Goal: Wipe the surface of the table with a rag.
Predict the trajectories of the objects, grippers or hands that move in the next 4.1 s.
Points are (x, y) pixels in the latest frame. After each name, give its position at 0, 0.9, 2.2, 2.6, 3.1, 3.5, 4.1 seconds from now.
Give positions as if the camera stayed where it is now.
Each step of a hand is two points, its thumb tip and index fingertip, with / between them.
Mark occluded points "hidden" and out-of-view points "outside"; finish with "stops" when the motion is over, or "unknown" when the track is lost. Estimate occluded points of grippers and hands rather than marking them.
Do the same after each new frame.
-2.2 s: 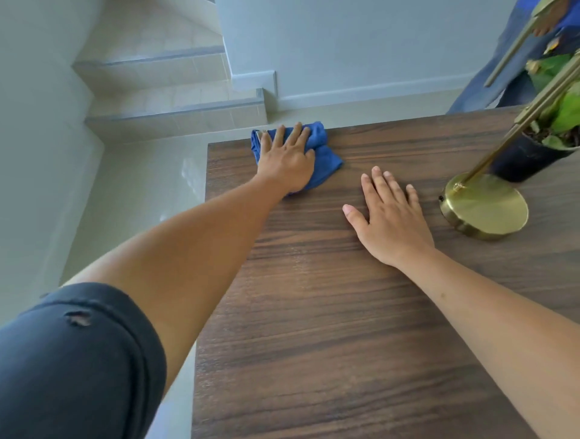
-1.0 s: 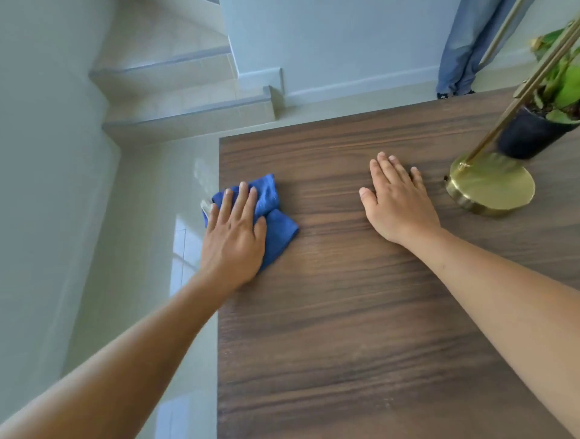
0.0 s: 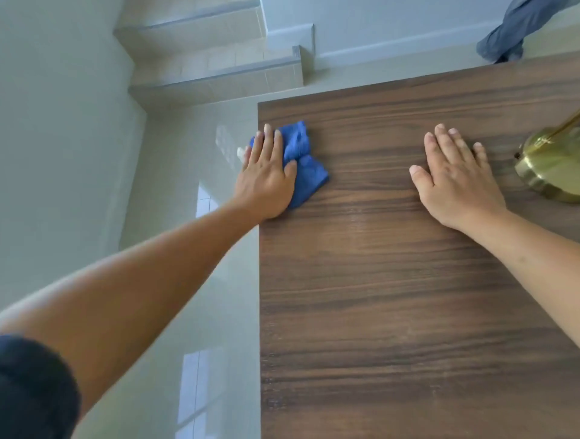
blue rag: (290, 166) (292, 144) (348, 167) (314, 111) (353, 230) (362, 259) (418, 248)
left hand: (288, 159)/(271, 133) (289, 137)/(268, 115) (359, 163)/(331, 135) (319, 104)/(297, 85) (359, 226)/(339, 185) (384, 253)/(352, 204) (391, 222)/(376, 181)
right hand: (415, 165)/(432, 134) (415, 163)/(432, 131) (416, 164)/(431, 132) (420, 162)/(431, 130) (418, 164)/(429, 132) (452, 211)/(467, 176) (439, 243)/(465, 237)

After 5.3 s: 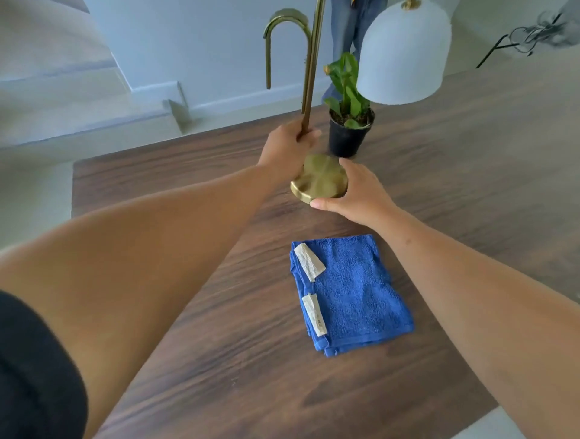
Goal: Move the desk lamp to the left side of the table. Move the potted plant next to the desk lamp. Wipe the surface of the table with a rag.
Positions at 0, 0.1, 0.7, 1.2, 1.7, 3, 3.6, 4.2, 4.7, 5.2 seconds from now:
blue rag: (351, 293) (351, 293) (351, 293) (351, 293) (351, 293) (351, 293) (351, 293) (354, 299) (368, 220) (305, 138)
brass desk lamp with white shade: (320, 179) (317, 178) (205, 208) (197, 223) stops
green plant in black pot: (350, 118) (350, 118) (350, 118) (350, 118) (350, 118) (267, 132) (235, 155) (233, 143) stops
left hand: (314, 130)/(314, 136) (312, 131)/(312, 142) (176, 162)/(181, 174) (166, 179)/(172, 187) (225, 208)/(230, 233) (266, 153)/(252, 132) (235, 167)/(220, 149) (320, 279)/(311, 235) (287, 197)/(271, 174) (272, 199)/(259, 178)
right hand: (307, 203)/(340, 161) (305, 203)/(337, 158) (195, 237)/(224, 182) (188, 256)/(219, 193) (327, 222)/(337, 197) (269, 155)/(278, 133) (243, 169)/(254, 141) (326, 279)/(335, 246) (342, 208)/(360, 179) (285, 132)/(285, 120)

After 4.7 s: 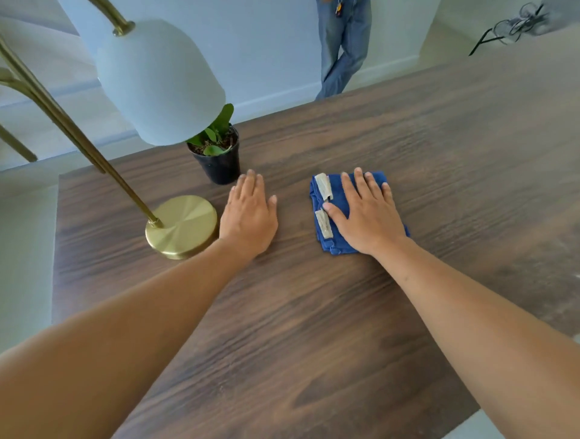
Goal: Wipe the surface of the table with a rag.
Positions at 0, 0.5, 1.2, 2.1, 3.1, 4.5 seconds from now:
blue rag: (355, 213) (289, 136) (288, 143) (293, 153) (351, 148) (275, 159)
left hand: (272, 195)/(255, 174) (258, 198)/(244, 178) (259, 196)/(243, 176) (259, 197)/(243, 177) (260, 198)/(244, 177) (253, 199)/(239, 179)
right hand: (329, 202)/(346, 173) (270, 132)/(270, 121) (256, 145)/(269, 124) (275, 149)/(272, 137) (327, 148)/(341, 128) (266, 155)/(254, 142)

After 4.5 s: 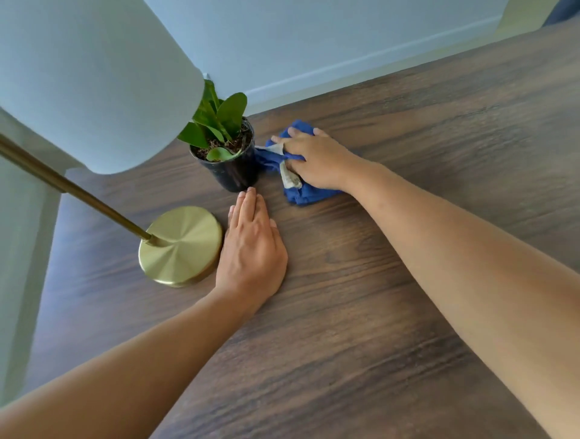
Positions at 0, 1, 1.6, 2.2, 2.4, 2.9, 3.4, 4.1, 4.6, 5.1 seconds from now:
blue rag: (301, 164) (321, 220) (459, 328) (432, 179) (451, 195) (394, 105) (534, 236) (459, 172) (416, 113) (435, 205)
left hand: (268, 216)/(254, 188) (261, 241)/(251, 199) (255, 240)/(251, 202) (346, 176)/(330, 151) (345, 171)/(326, 146) (343, 170)/(326, 144) (345, 172)/(325, 146) (347, 171)/(327, 144) (346, 171)/(326, 145) (341, 180)/(333, 158)
right hand: (291, 155)/(278, 138) (295, 225)/(289, 212) (403, 335)/(428, 269) (404, 174)/(419, 141) (423, 190)/(436, 151) (369, 102)/(390, 78) (502, 235)/(513, 182) (440, 157)/(447, 129) (396, 107)/(404, 90) (414, 197)/(422, 165)

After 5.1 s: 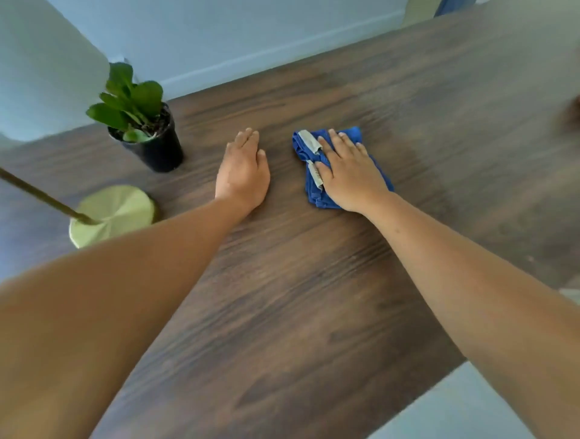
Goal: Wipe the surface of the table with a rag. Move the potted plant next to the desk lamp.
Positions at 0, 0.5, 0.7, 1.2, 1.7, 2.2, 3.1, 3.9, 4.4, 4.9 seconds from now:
blue rag: (337, 168) (330, 182) (271, 248) (332, 260) (301, 285) (259, 289) (178, 389) outside stops
brass desk lamp with white shade: (112, 216) (112, 216) (112, 216) (112, 216) (112, 216) (112, 216) (112, 216) (123, 217) (128, 216) (162, 224)
green plant in black pot: (143, 127) (143, 127) (143, 127) (143, 127) (143, 127) (143, 127) (143, 127) (143, 127) (154, 139) (218, 159)
left hand: (258, 152)/(251, 134) (180, 270)/(179, 237) (135, 300)/(132, 264) (118, 307)/(109, 269) (119, 304)/(110, 270) (188, 355)/(170, 300) outside/(32, 438) (65, 197)/(65, 183) (63, 194)/(90, 202) (106, 204)/(127, 211)
right hand: (318, 161)/(324, 137) (298, 187)/(314, 163) (211, 285)/(226, 243) (278, 284)/(299, 245) (232, 333)/(250, 274) (224, 315)/(241, 269) outside/(132, 377) (149, 179)/(197, 132) (127, 160)/(163, 116) (197, 187)/(233, 139)

